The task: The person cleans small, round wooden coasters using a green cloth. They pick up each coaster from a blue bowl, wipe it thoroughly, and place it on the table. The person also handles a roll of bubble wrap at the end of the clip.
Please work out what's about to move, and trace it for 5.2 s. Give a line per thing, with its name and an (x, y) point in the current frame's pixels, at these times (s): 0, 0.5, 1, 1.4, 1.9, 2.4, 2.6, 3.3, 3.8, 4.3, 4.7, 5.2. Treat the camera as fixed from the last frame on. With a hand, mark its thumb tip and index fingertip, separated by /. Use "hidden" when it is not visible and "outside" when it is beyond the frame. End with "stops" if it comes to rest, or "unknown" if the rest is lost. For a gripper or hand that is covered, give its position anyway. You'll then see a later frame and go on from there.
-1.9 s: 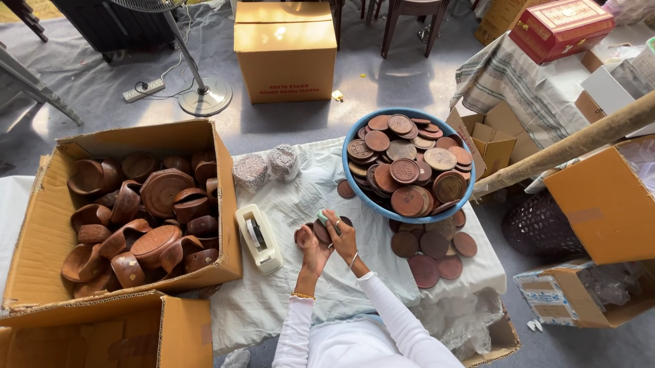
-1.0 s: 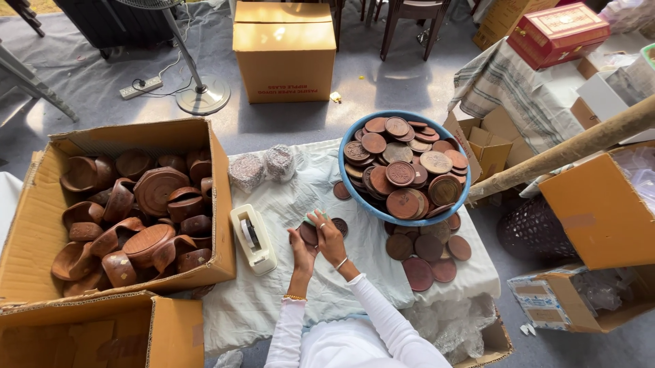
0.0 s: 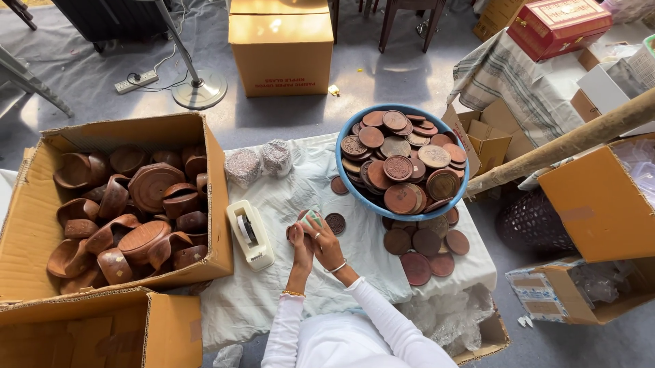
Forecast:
green cloth: (313, 219) (304, 217) (309, 216) (308, 216) (312, 216) (312, 214) (307, 228) (306, 227) (305, 224) (303, 218) (302, 227) (315, 224)
left hand: (295, 224)/(305, 210) (293, 224)/(301, 227) (285, 226)/(305, 215) (285, 227)/(306, 211) (284, 232)/(305, 213) (286, 235)/(305, 216) (279, 235)/(300, 220) (280, 234)/(302, 217) (281, 233)/(305, 221) (282, 232)/(305, 218) (280, 233)/(305, 220) (309, 236)/(303, 222)
right hand: (314, 234)/(303, 218) (308, 232)/(298, 218) (317, 229)/(307, 214) (318, 225)/(310, 209) (318, 226)/(311, 209) (317, 223)/(311, 207) (312, 239)/(306, 221) (311, 242)/(302, 224) (308, 238)/(299, 221) (305, 232)/(296, 216) (304, 240)/(295, 225) (317, 230)/(316, 213)

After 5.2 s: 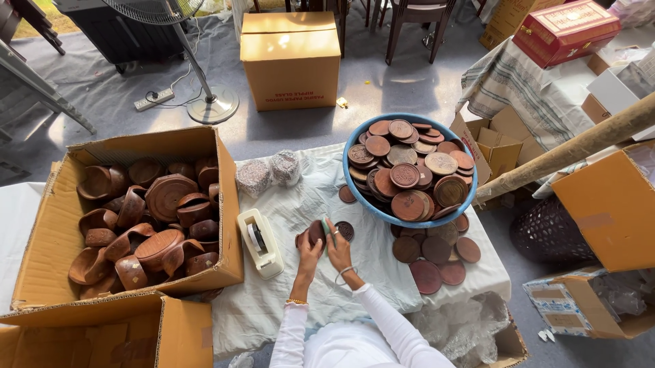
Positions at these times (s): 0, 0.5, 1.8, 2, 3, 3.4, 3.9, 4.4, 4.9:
right hand: (328, 232)/(326, 216) (324, 232)/(315, 217) (330, 230)/(329, 215) (325, 234)/(316, 219) (327, 234)/(321, 218) (322, 241)/(307, 232) (330, 233)/(328, 219) (326, 236)/(320, 220) (321, 240)/(309, 229)

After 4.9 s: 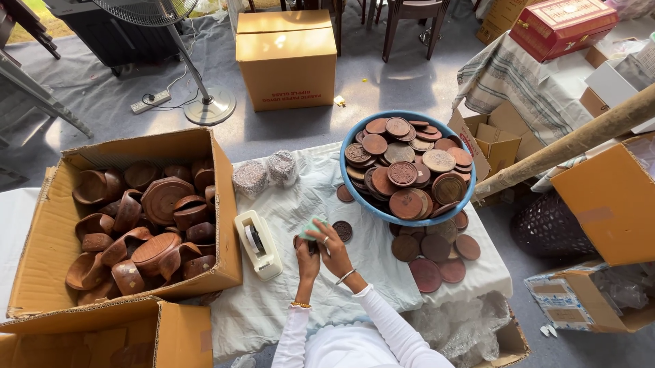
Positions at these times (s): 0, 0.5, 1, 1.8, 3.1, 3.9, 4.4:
green cloth: (310, 229) (323, 251) (318, 270) (331, 220) (320, 220) (320, 220) (321, 233)
reddish-brown wooden coaster: (311, 243) (308, 237) (301, 236) stops
dark brown carved wooden coaster: (342, 231) (342, 231) (342, 231) (328, 225) (316, 223) (313, 218) (316, 218)
left hand: (317, 243)/(313, 232) (300, 234)/(306, 228) (290, 242)/(293, 233) (297, 258)/(299, 247) (304, 227)/(322, 221) (304, 226)/(319, 215) (306, 225)/(324, 217)
right hand: (318, 242)/(306, 231) (322, 244)/(321, 238) (318, 266)/(315, 266) (336, 228)/(333, 216) (316, 234)/(315, 222) (324, 226)/(323, 216) (319, 235)/(318, 224)

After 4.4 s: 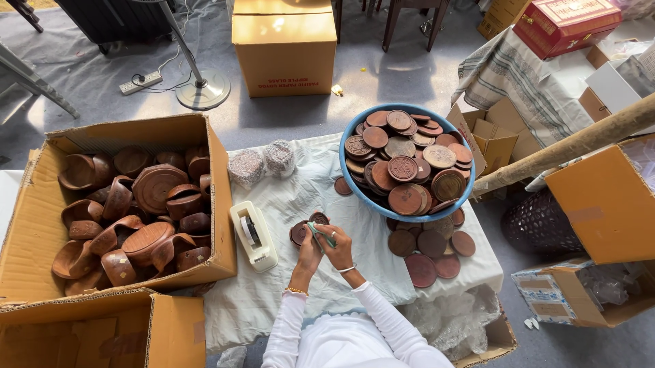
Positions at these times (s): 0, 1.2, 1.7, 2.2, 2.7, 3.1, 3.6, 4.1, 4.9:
green cloth: (319, 233) (318, 229) (313, 237) (317, 223) (322, 216) (321, 217) (311, 230) (316, 225) (318, 232)
left hand: (304, 224)/(322, 216) (295, 225)/(305, 210) (294, 228)/(302, 212) (297, 226)/(307, 211) (304, 227)/(312, 212) (305, 227)/(313, 213) (296, 227)/(305, 213) stops

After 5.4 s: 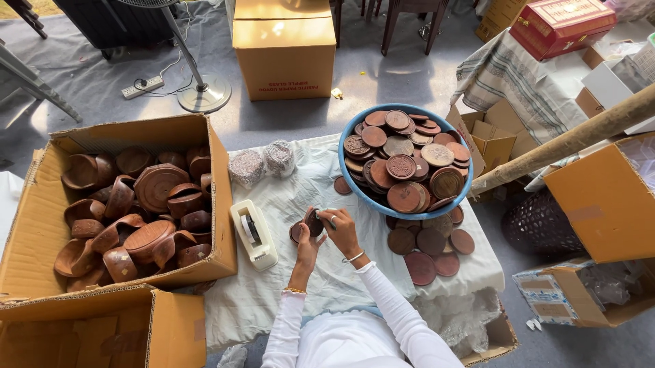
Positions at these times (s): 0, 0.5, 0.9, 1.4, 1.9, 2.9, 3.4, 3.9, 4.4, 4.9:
green cloth: (324, 215) (323, 220) (318, 235) (318, 225) (327, 223) (311, 220) (318, 216) (328, 220) stops
left hand: (300, 221)/(310, 208) (301, 221)/(310, 209) (298, 222)/(309, 209) (301, 222)/(312, 210) (300, 222)/(310, 209) (315, 231)/(314, 230) (316, 234)/(316, 224) (321, 231)/(318, 222) stops
right hand: (322, 218)/(319, 212) (321, 224)/(318, 219) (314, 238)/(311, 231) (318, 224)/(316, 218) (325, 223)/(324, 219) (315, 230)/(307, 221) (315, 232)/(306, 221) (334, 223)/(332, 208) stops

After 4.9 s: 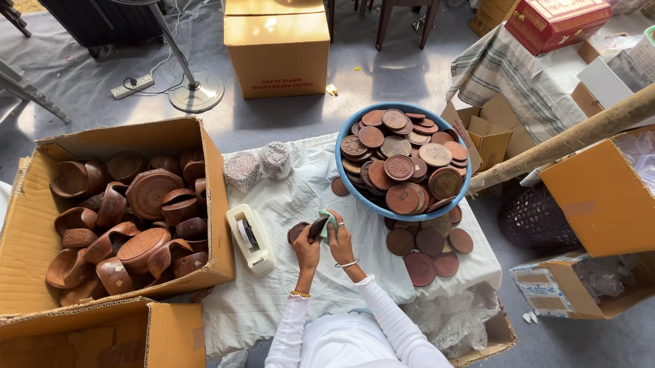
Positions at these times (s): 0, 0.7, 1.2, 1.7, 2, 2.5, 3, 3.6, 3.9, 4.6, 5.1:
green cloth: (329, 223) (328, 225) (323, 224) (333, 228) (316, 223) (314, 219) (325, 219) (314, 223) (324, 232) (322, 230) (316, 226)
left hand: (320, 233)/(316, 224) (321, 235)/(316, 224) (315, 236)/(315, 226) (320, 230)/(316, 224) (312, 233)/(311, 232) (313, 233)/(311, 226) (315, 230)/(311, 222) (311, 234)/(311, 225) (310, 227)/(306, 223) (310, 229)/(301, 216) (294, 223)/(314, 214)
right hand: (329, 223)/(327, 209) (328, 224)/(327, 210) (323, 229)/(320, 213) (328, 226)/(328, 213) (317, 235)/(306, 223) (315, 235)/(305, 221) (327, 224)/(328, 208) (319, 236)/(313, 216) (325, 227)/(328, 214) (325, 228)/(326, 214) (322, 227)/(318, 207)

